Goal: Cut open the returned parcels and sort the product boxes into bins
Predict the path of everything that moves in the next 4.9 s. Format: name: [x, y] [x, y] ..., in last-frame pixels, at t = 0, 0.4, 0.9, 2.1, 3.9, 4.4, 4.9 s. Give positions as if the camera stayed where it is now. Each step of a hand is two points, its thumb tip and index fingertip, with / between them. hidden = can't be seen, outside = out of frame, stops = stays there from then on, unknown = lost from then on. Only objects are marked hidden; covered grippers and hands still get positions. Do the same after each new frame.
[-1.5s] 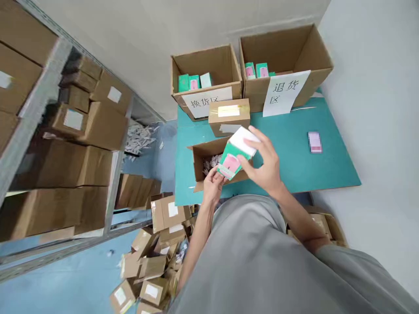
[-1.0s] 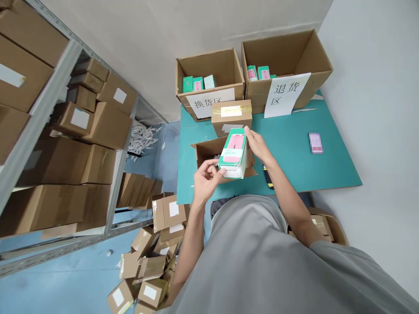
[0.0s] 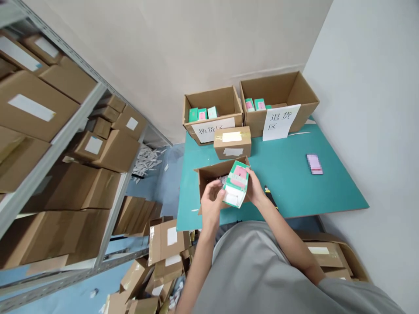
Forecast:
green and pink product box: [236, 184] [237, 172] [259, 129] [265, 97] [266, 102] stops
open cardboard box with crumpled paper: [219, 183] [219, 183] [219, 183] [219, 183] hidden [194, 253] [194, 253]
left hand: [225, 188]/[220, 183] [223, 189]/[231, 187] [258, 149]/[250, 141] [272, 109]/[270, 113] unknown
right hand: [244, 167]/[239, 171] [244, 160]/[243, 154] [260, 143]/[259, 140] [272, 111]/[271, 113] unknown

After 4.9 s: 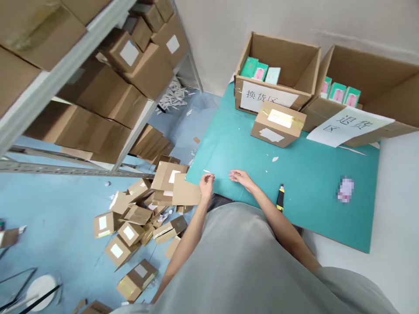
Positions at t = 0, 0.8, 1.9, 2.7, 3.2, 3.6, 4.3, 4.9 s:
left hand: [213, 172]/[211, 175] [241, 193]/[239, 193] [224, 185]/[222, 184] [257, 236]/[254, 228] outside/[264, 301] outside outside outside
right hand: [229, 173]/[230, 173] [252, 177]/[250, 177] [239, 179]/[238, 180] [246, 237]/[245, 238] [260, 312]/[258, 308] outside outside outside

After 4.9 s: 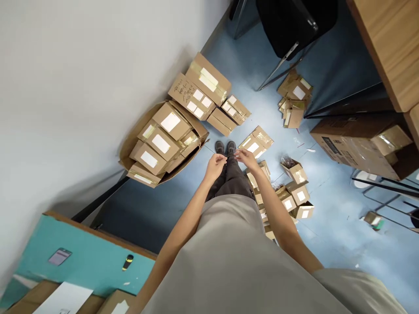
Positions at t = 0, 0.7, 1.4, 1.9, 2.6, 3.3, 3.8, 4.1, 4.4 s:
plain parcel with clear tape: [221, 122] [221, 122] [218, 121] [218, 122] [209, 146] [137, 277] [147, 292] stops
left hand: [226, 160]/[223, 159] [214, 137]/[212, 137] [220, 135]/[217, 135] [221, 132]/[219, 134] [208, 169]/[206, 166] outside [156, 305]/[155, 301] [167, 250]/[166, 246] [189, 184]/[187, 183]
right hand: [234, 151]/[235, 152] [227, 122]/[230, 122] [227, 122]/[228, 119] [231, 127]/[231, 124] [217, 153]/[215, 146] outside [176, 285]/[173, 281] [188, 228]/[189, 222] [224, 175]/[225, 173]

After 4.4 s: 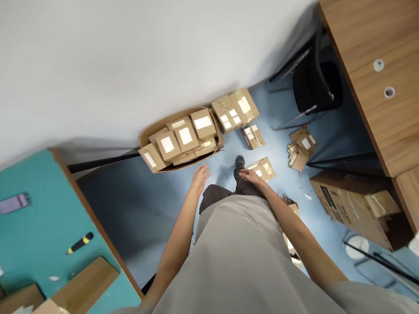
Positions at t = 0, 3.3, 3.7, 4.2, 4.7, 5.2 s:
plain parcel with clear tape: [79, 292] [79, 292] [85, 305] outside outside outside
parcel with small labels and handwriting: [253, 136] [60, 257] [25, 309] [48, 312] [56, 306] [46, 306]
left hand: [209, 166]/[206, 165] [104, 281]/[108, 282] outside outside outside outside
right hand: [237, 173]/[238, 173] [80, 266]/[48, 247] outside/[12, 302] outside/[39, 311] [72, 309]/[44, 307] [105, 284]/[103, 268]

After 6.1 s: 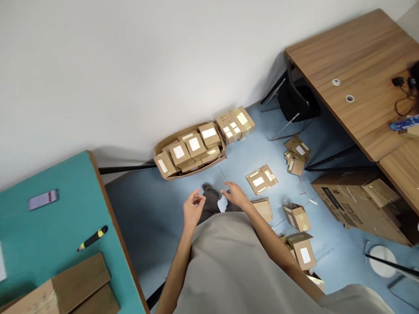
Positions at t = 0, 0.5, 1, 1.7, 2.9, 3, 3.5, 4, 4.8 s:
plain parcel with clear tape: [98, 304] [98, 304] [98, 304] [98, 304] [98, 304] [98, 304] [98, 304] [98, 304] outside
parcel with yellow tape and white label: [243, 120] [243, 120] [243, 120] [239, 119] [187, 160] [170, 177] [79, 242] outside [25, 279]
left hand: [205, 197]/[202, 191] [230, 145]/[230, 141] [238, 117]/[237, 120] [244, 130]/[242, 133] [198, 185]/[201, 181] [189, 203]/[192, 197] [131, 247]/[135, 233] [54, 274]/[56, 270] outside
right hand: [222, 191]/[221, 183] [245, 156]/[250, 151] [251, 120]/[256, 119] [239, 111]/[236, 107] [170, 150]/[167, 139] [148, 173]/[142, 160] [11, 273]/outside outside [3, 280]/[21, 251]

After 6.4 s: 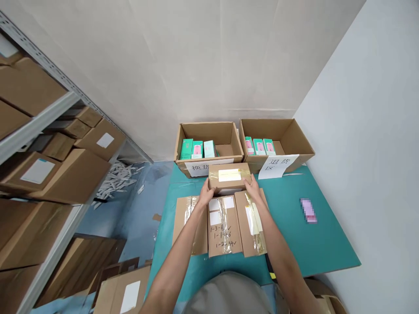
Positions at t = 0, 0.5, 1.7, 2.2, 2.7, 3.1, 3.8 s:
plain parcel with clear tape: [190, 225] [190, 225] [187, 224] [190, 189] [196, 192] stops
parcel with small labels and handwriting: [223, 225] [223, 225] [221, 253] [219, 204] [218, 217] stops
parcel with yellow tape and white label: [252, 222] [252, 222] [264, 219] [261, 190] [256, 190] stops
long parcel with yellow tape and two labels: [229, 177] [227, 181] [229, 222] [227, 185] [227, 181] [227, 220] [226, 251]
left hand: [218, 185]/[210, 175] [196, 207]/[189, 187] [185, 240]/[182, 231] [190, 204]/[189, 198] [206, 203]/[200, 190] [199, 243]/[192, 227] [206, 287]/[200, 269]
right hand: [242, 176]/[250, 172] [260, 197]/[267, 176] [265, 230]/[264, 228] [259, 198]/[261, 200] [246, 198]/[249, 188] [256, 241]/[253, 226] [254, 267]/[251, 255]

